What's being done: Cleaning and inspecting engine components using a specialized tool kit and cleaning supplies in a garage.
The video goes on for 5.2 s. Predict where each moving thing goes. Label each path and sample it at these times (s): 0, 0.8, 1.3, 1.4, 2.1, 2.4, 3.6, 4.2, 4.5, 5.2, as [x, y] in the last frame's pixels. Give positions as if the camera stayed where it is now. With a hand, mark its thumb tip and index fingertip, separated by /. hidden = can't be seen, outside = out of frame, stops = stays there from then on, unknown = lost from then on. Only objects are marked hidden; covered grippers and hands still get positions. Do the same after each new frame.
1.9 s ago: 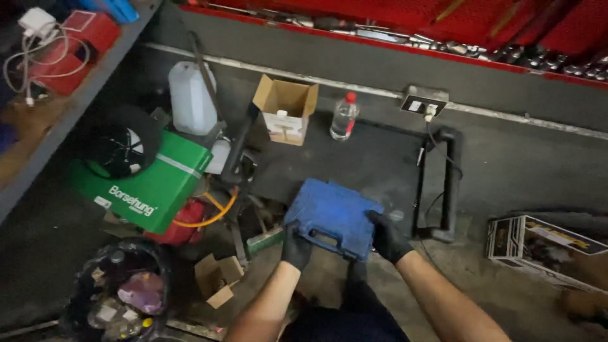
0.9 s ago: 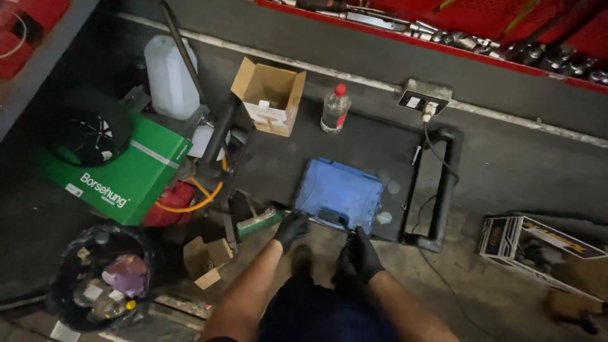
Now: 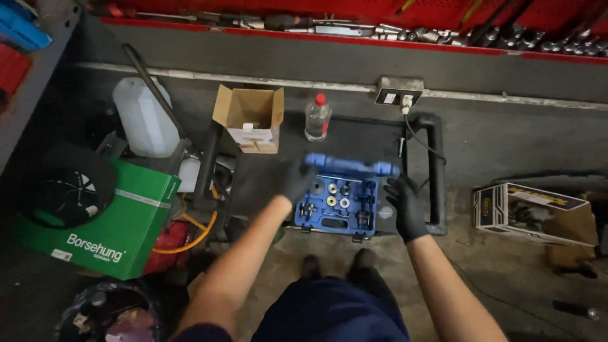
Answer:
blue plastic tool case: [339, 195] [356, 189] [356, 180] stops
copper-colored socket: [333, 188] [333, 188] [333, 188] [333, 188] [333, 188] [376, 213] outside outside outside outside
left hand: [321, 170]/[314, 161] [342, 134]/[336, 135] [329, 196]/[327, 196] [334, 210]/[334, 202] [341, 198]/[339, 189] [339, 193]/[336, 193] outside outside outside outside
right hand: [399, 176]/[401, 177] [371, 221]/[370, 223] [376, 214]/[378, 211] [378, 215]/[384, 215] [376, 238]/[372, 241] [378, 249]/[372, 249] outside outside outside outside

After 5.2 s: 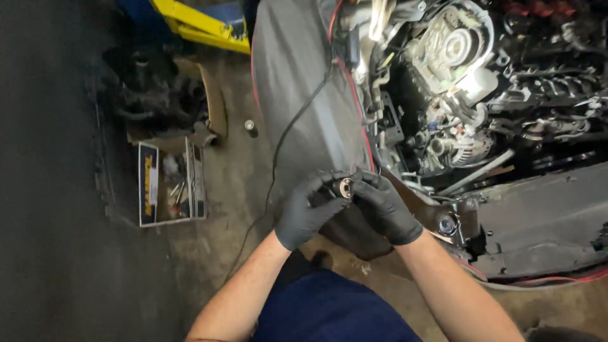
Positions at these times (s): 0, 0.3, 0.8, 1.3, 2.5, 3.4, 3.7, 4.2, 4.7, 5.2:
copper-colored socket: [346, 188] [360, 202] [368, 165] [275, 298] outside outside stops
left hand: [352, 200]/[344, 174] [355, 197]/[359, 181] [367, 175]/[372, 147] [283, 320]/[268, 298] outside outside outside outside outside outside
right hand: [346, 181]/[347, 186] [368, 194]/[361, 198] [374, 159]/[368, 164] [279, 280]/[267, 283] outside outside outside outside outside outside

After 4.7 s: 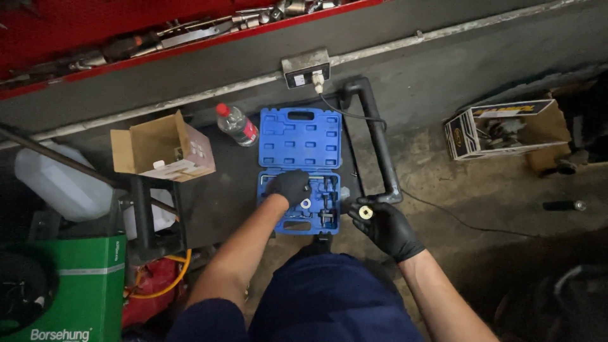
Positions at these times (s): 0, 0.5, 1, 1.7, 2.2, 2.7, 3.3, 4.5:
brass-colored socket: [366, 212] [375, 210] [516, 249] outside outside outside outside outside
dark steel socket: [306, 188] [342, 192] hidden hidden hidden hidden hidden hidden
left hand: [311, 191]/[303, 187] [348, 199]/[344, 184] [528, 272]/[534, 248] outside outside outside outside outside
right hand: [367, 202]/[355, 198] [382, 205]/[372, 196] [532, 250]/[525, 235] outside outside outside outside outside

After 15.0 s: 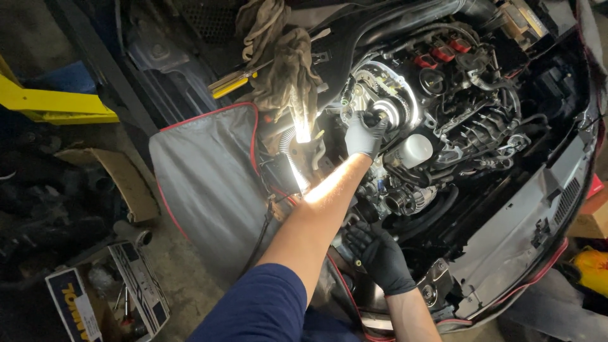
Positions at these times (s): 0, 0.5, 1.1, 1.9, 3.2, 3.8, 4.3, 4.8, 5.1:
brass-colored socket: [376, 118] [359, 120] [413, 260] outside outside outside outside outside outside
left hand: [386, 117]/[375, 119] [366, 121]/[367, 119] [378, 198]/[384, 193] outside outside outside outside outside outside
right hand: [375, 225]/[357, 224] [379, 229]/[358, 227] [410, 265]/[393, 254] outside outside outside outside outside outside

